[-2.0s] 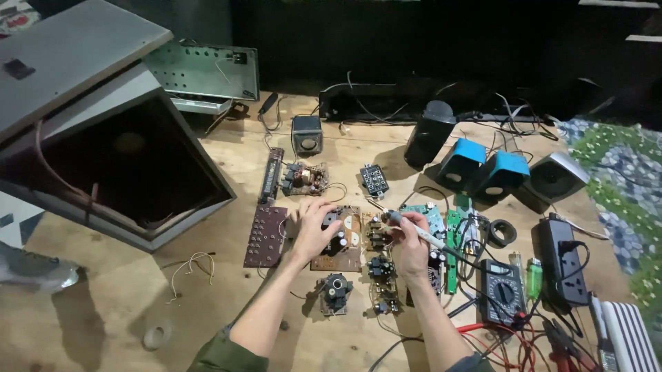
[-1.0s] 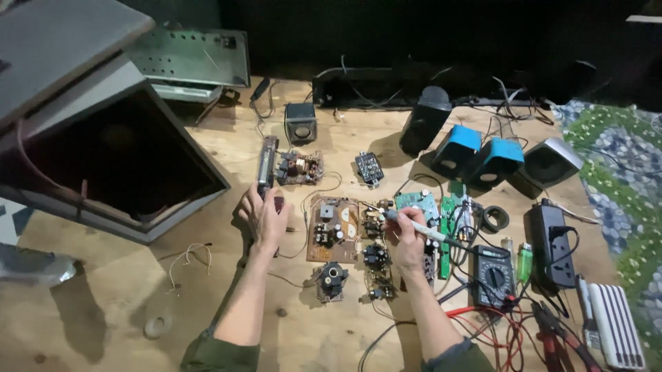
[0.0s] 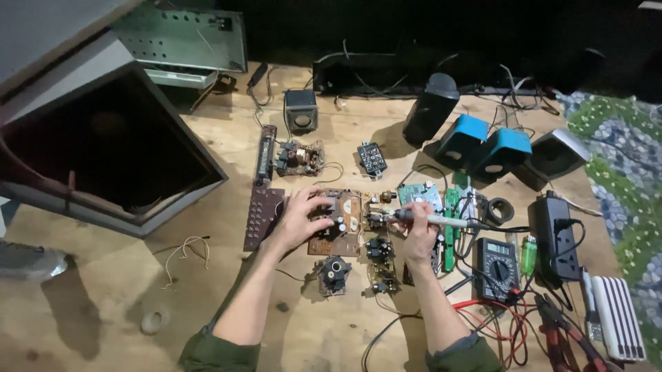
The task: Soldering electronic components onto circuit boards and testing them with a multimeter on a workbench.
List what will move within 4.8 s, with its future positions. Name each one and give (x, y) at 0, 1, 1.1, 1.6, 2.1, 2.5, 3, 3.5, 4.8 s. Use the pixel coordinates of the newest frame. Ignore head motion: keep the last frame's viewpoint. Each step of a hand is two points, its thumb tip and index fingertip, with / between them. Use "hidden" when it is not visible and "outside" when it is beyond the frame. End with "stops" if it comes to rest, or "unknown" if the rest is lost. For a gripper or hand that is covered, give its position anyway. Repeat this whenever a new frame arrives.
soldering iron with pale green handle: (430, 218) (432, 201) (433, 200) (432, 204) (459, 206) (463, 205) (467, 205) (466, 204) (464, 209)
left hand: (330, 226)/(332, 206) (357, 188)/(354, 173) (373, 187)/(368, 161) (374, 186)/(383, 161) (375, 218)/(372, 202) (376, 233)/(376, 215) (376, 232)/(375, 215) (389, 228)/(385, 208) (394, 236)/(400, 223)
right hand: (417, 202)/(405, 208) (417, 184)/(419, 184) (417, 183)/(419, 182) (417, 186)/(419, 185) (448, 188)/(446, 199) (449, 193)/(447, 202) (454, 192)/(452, 200) (452, 192)/(448, 200) (451, 195)/(447, 204)

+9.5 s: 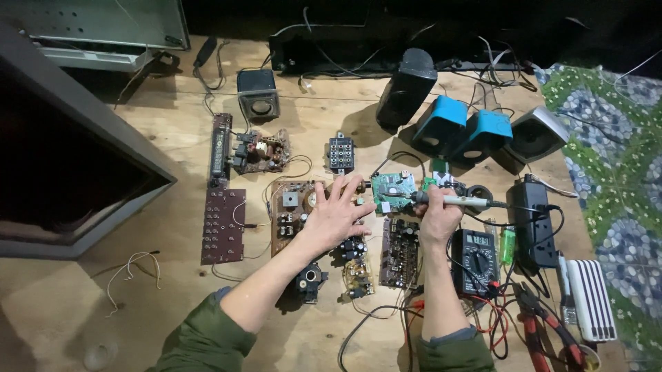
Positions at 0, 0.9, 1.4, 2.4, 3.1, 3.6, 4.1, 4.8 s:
left hand: (369, 235)/(370, 210) (369, 234)/(372, 209) (369, 235)/(372, 210) (369, 235)/(371, 210) (369, 235)/(371, 210) (369, 235)/(371, 211) (368, 235)/(370, 210) (351, 219)/(349, 189)

